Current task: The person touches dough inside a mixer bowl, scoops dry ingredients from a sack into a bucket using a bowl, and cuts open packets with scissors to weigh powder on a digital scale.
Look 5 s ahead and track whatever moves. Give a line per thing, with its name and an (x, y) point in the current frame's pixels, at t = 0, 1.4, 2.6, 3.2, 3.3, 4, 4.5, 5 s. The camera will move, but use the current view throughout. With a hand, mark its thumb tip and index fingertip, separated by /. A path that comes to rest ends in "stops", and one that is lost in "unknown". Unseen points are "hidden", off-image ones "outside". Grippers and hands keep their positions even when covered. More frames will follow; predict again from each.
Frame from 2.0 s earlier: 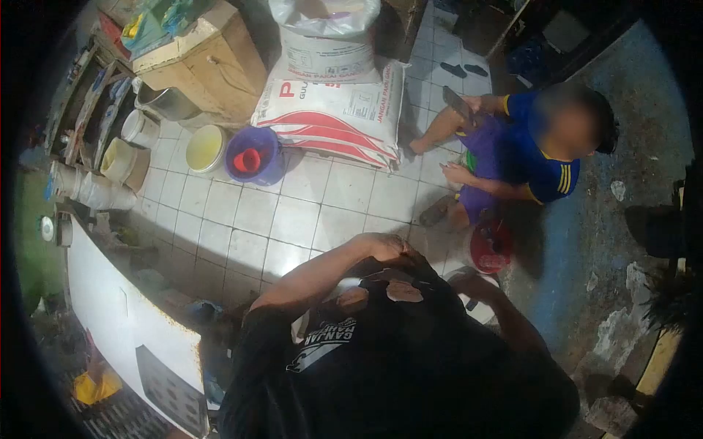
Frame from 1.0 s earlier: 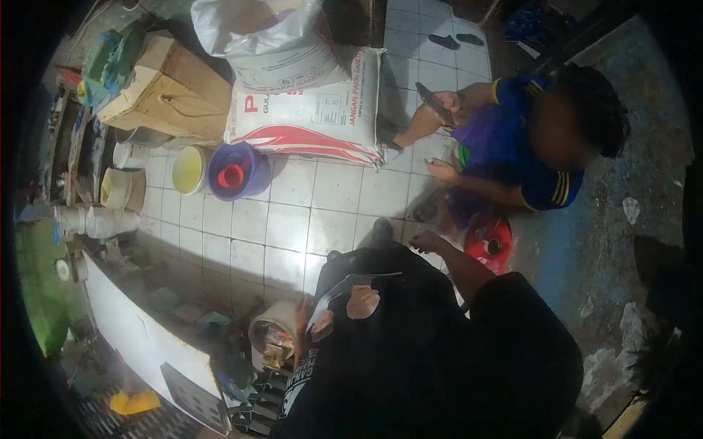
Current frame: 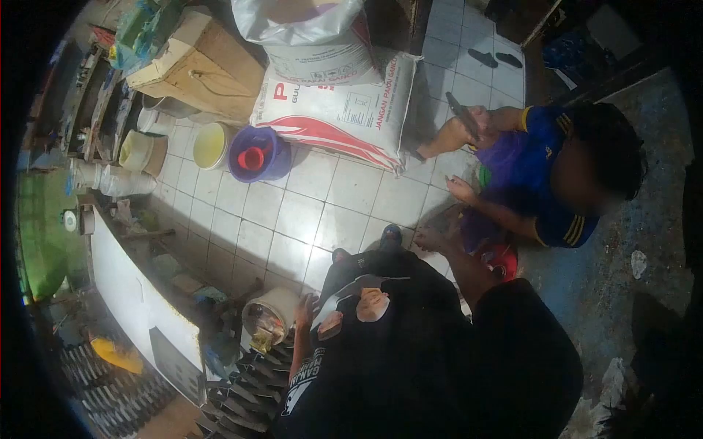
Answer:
left hand: (308, 294)/(312, 292) (191, 280)/(199, 273) (122, 193)/(126, 190) (107, 197)/(111, 198) (109, 200)/(113, 202) (118, 152)/(121, 151) (123, 123)/(126, 123) (125, 135)/(128, 136)
right hand: (413, 245)/(415, 241) (197, 239)/(211, 239) (130, 208)/(136, 212) (119, 164)/(123, 165) (127, 159)/(129, 161) (109, 165)/(112, 168) (126, 100)/(127, 102) (164, 93)/(165, 94)

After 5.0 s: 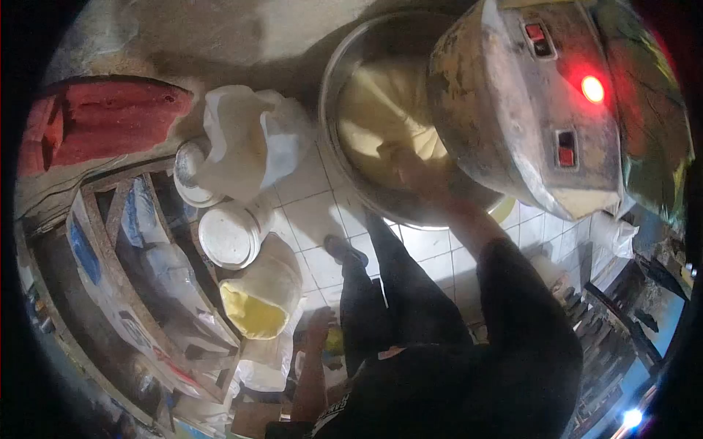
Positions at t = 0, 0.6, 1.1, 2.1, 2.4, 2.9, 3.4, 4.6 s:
left hand: (328, 314)/(330, 308) (320, 296)/(323, 291) (315, 307)/(318, 302) (351, 306)/(353, 299) (393, 303)/(393, 296) (512, 284)/(507, 281) (666, 317)/(669, 311) unknown
right hand: (388, 162)/(391, 164) (381, 164)/(382, 162) (370, 159)/(368, 155) (437, 349)/(441, 346) (450, 344)/(445, 344) (496, 330)/(491, 330) (632, 366)/(634, 362) unknown

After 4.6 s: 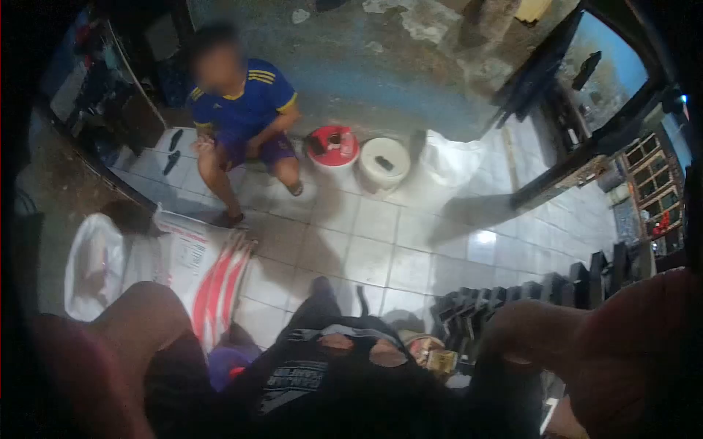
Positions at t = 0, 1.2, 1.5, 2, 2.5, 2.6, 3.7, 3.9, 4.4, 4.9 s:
right hand: (600, 415)/(623, 391) (342, 242)/(341, 242) (296, 299)/(292, 298) (273, 402)/(270, 398) outside outside outside outside outside outside

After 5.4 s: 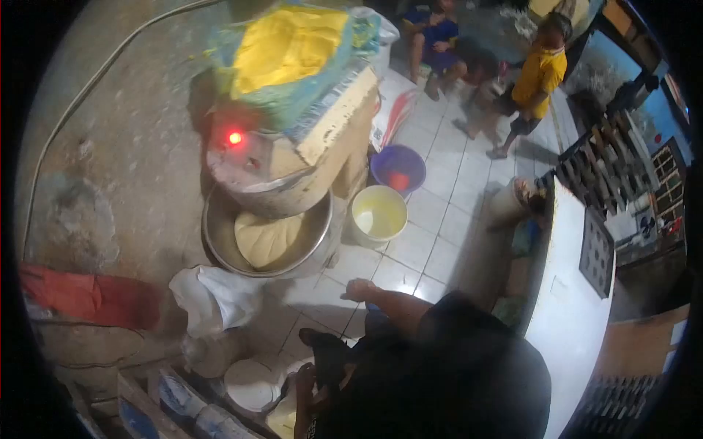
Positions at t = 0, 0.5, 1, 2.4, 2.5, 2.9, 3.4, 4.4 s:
left hand: (310, 370)/(311, 363) (261, 362)/(264, 359) (297, 369)/(301, 369) (295, 354)/(298, 352) (292, 351)/(296, 350) (296, 348)/(300, 349) stops
right hand: (347, 300)/(352, 296) (302, 303)/(305, 301) (277, 255)/(280, 255) (266, 259)/(269, 258) (251, 252)/(251, 252) (252, 249)/(251, 248) (256, 255)/(257, 255) (263, 256)/(264, 256)

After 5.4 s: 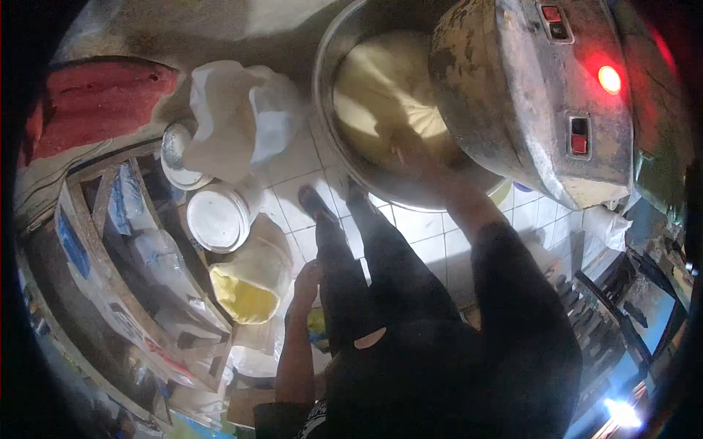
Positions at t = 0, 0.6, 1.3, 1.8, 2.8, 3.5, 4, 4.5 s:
left hand: (316, 272)/(318, 262) (320, 279)/(318, 271) (300, 277)/(303, 267) (330, 321)/(319, 318) (357, 315)/(355, 311) (350, 287)/(348, 282) (363, 276)/(358, 276) (392, 293)/(387, 290)
right hand: (387, 150)/(384, 148) (370, 144)/(368, 136) (432, 294)/(438, 280) (438, 318)/(436, 321) (440, 316)/(441, 318) (451, 309)/(459, 299) (422, 343)/(419, 341) (451, 335)/(446, 333)

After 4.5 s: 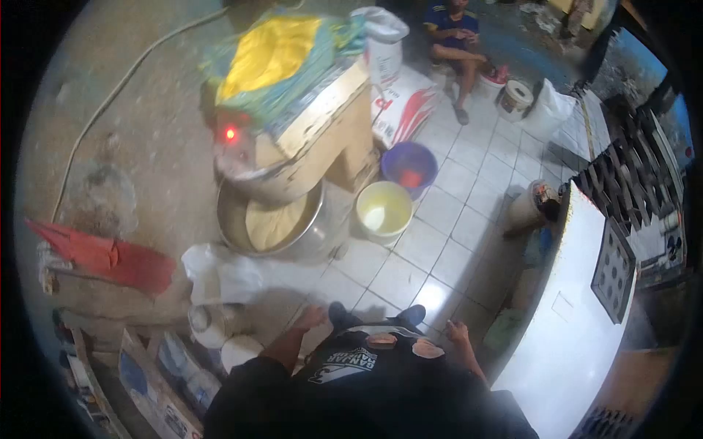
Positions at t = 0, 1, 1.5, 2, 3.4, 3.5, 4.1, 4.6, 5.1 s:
small purple plastic bowl: hidden hidden (379, 30) (379, 30) (370, 32) (368, 37) (375, 24) (387, 12) (412, 53)
left hand: (327, 311)/(327, 314) (453, 162)/(451, 166) (451, 152)/(449, 157) (447, 133)/(446, 137) (465, 124)/(463, 128) (473, 131)/(473, 135) (459, 121)/(458, 126) (466, 127)/(465, 131) (490, 137)/(489, 141)
right hand: (448, 321)/(450, 325) (518, 224)/(519, 228) (523, 150)/(524, 148) (451, 56)/(448, 58) (371, 36)/(367, 34) (370, 38)/(367, 40) (377, 23)/(373, 28) (395, 10)/(388, 16) (416, 46)/(410, 53)

